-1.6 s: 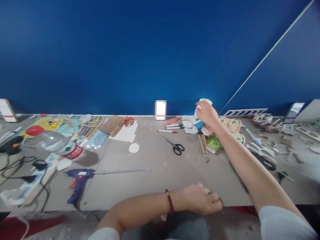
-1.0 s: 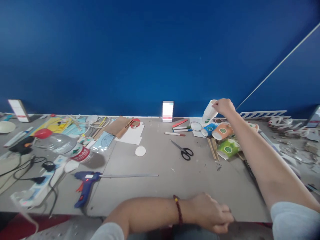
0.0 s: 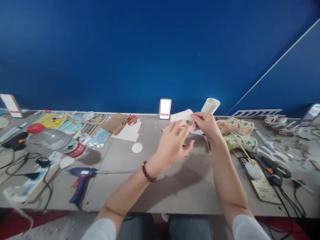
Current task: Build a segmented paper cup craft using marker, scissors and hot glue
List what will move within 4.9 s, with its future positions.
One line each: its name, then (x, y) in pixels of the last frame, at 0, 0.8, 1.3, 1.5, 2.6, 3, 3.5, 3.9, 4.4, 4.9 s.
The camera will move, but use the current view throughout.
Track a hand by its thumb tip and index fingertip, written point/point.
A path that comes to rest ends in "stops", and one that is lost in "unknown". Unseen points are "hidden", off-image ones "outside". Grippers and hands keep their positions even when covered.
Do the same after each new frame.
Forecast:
white paper cup with green leaf print: (182, 117) (168, 120) (164, 121) (163, 120) (162, 120) (163, 120) (165, 124) (159, 118) (156, 137) (158, 135)
white paper cup with green leaf print: (210, 107) (210, 107) (213, 103) (214, 102) (177, 115) (176, 114) (172, 119) (165, 116) (162, 130) (164, 128)
left hand: (194, 142)/(194, 132) (168, 127)/(165, 116) (165, 127)/(163, 117) (164, 126)/(162, 117) (166, 127)/(165, 112) (168, 127)/(167, 113) (168, 134)/(164, 115) (164, 123)/(160, 111) (155, 138)/(169, 124) (160, 133)/(170, 125)
right hand: (191, 116)/(189, 120) (213, 106)/(211, 105) unknown

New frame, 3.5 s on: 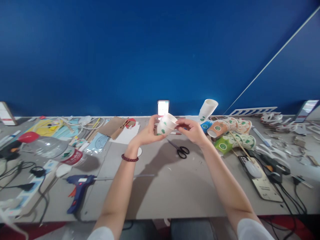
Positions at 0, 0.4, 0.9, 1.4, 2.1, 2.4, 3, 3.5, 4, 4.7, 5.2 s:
white paper cup with green leaf print: (163, 127) (156, 122) (153, 142) (155, 140) (162, 140) (161, 140) (162, 142) (163, 143) (156, 137) (155, 133) (160, 132)
white paper cup with green leaf print: (170, 122) (163, 119) (160, 134) (162, 132) (169, 131) (169, 131) (171, 136) (172, 136) (163, 129) (161, 125) (167, 128)
left hand: (167, 136)/(162, 117) (162, 126)/(157, 113) (154, 142)/(167, 126) (158, 137)/(168, 127) (165, 138)/(174, 126) (165, 137)/(176, 128) (170, 143)/(177, 130) (169, 144)/(177, 132) (161, 135)/(167, 125) (161, 128)/(162, 123) (169, 134)/(167, 125)
right hand: (176, 128)/(174, 125) (182, 126)/(177, 119) (188, 123)/(182, 116) (189, 120)/(184, 115) (190, 119)/(184, 115) (193, 116)/(189, 112) (188, 121)/(183, 119) (177, 127)/(175, 128) (183, 129)/(183, 130) (182, 123)/(180, 125) (170, 137)/(171, 137)

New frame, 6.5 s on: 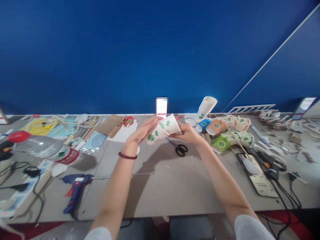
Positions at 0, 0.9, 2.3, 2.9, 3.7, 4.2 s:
white paper cup with green leaf print: (170, 125) (171, 125) (169, 125) (166, 127) (163, 123) (165, 124)
left hand: (159, 120)/(164, 120) (160, 120)/(164, 117) (159, 126)/(164, 120) (166, 131)/(165, 125) (165, 124)/(161, 122) (168, 126)/(162, 124)
right hand: (169, 137)/(167, 134) (169, 137)/(169, 138) (168, 137)/(164, 135) (171, 139)/(164, 141) (159, 150)/(153, 149) unknown

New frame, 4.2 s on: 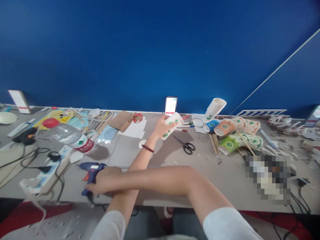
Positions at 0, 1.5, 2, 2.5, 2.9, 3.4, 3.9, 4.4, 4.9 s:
white paper cup with green leaf print: (167, 133) (175, 136) (166, 132) (158, 129) (160, 127) (159, 130) (161, 138) (162, 139) (160, 131)
white paper cup with green leaf print: (174, 121) (183, 125) (172, 120) (168, 117) (164, 113) (166, 117) (175, 131) (176, 132) (169, 118)
blue hot glue gun: hidden hidden (53, 149) (168, 121) (188, 133) (191, 137) (192, 139) (192, 139) (195, 140)
left hand: (177, 123)/(171, 121) (186, 127)/(180, 124) (174, 117)/(170, 120) (163, 113)/(160, 114) (165, 113)/(162, 114) (167, 117)/(163, 115) (176, 133)/(175, 130) (178, 132)/(178, 129) (166, 117)/(168, 116)

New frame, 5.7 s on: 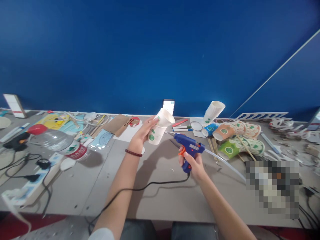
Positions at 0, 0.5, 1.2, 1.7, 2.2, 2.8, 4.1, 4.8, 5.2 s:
white paper cup with green leaf print: (165, 118) (167, 120) (168, 122) (169, 122) (167, 123) stops
left hand: (159, 118)/(163, 117) (161, 119)/(165, 117) (163, 120)/(166, 119) (163, 121)/(166, 119) (161, 124)/(165, 117) stops
right hand: (183, 152)/(179, 151) (184, 149)/(180, 150) (184, 148)/(181, 149) (184, 148)/(181, 149) (182, 149)/(179, 152) (181, 150)/(181, 157) (182, 150)/(183, 163) (181, 150)/(183, 164) (181, 149)/(179, 153)

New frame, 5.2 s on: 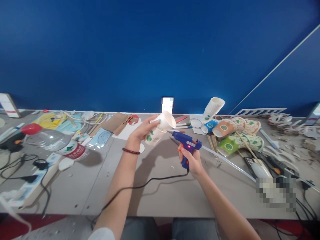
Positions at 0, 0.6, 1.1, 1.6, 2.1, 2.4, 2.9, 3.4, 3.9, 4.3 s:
white paper cup with green leaf print: (154, 136) (153, 135) (154, 134) (155, 135) (155, 135) (155, 135) (155, 134) (149, 125) (150, 126) (152, 133)
white paper cup with green leaf print: (166, 121) (165, 121) (165, 119) (165, 119) (166, 120) (166, 120) (165, 119) (150, 109) (153, 107) (161, 115)
blue hot glue gun: (187, 143) (193, 142) (191, 139) (188, 142) (187, 142) (187, 142) (191, 141) (182, 146) (172, 167) (168, 167)
left hand: (160, 122)/(165, 116) (160, 120)/(163, 116) (160, 119)/(162, 116) (161, 118)/(164, 116) (161, 120)/(164, 117) (161, 120)/(164, 117) (161, 118)/(164, 118) (147, 107)/(149, 111) (146, 105)/(157, 110) (153, 115)/(161, 112)
right hand: (182, 147)/(179, 150) (186, 143)/(184, 146) (187, 142)/(183, 144) (182, 144)/(179, 149) (181, 145)/(178, 150) (180, 145)/(178, 150) (184, 143)/(181, 147) (177, 149)/(177, 157) (172, 171)/(174, 179) (166, 168)/(172, 180)

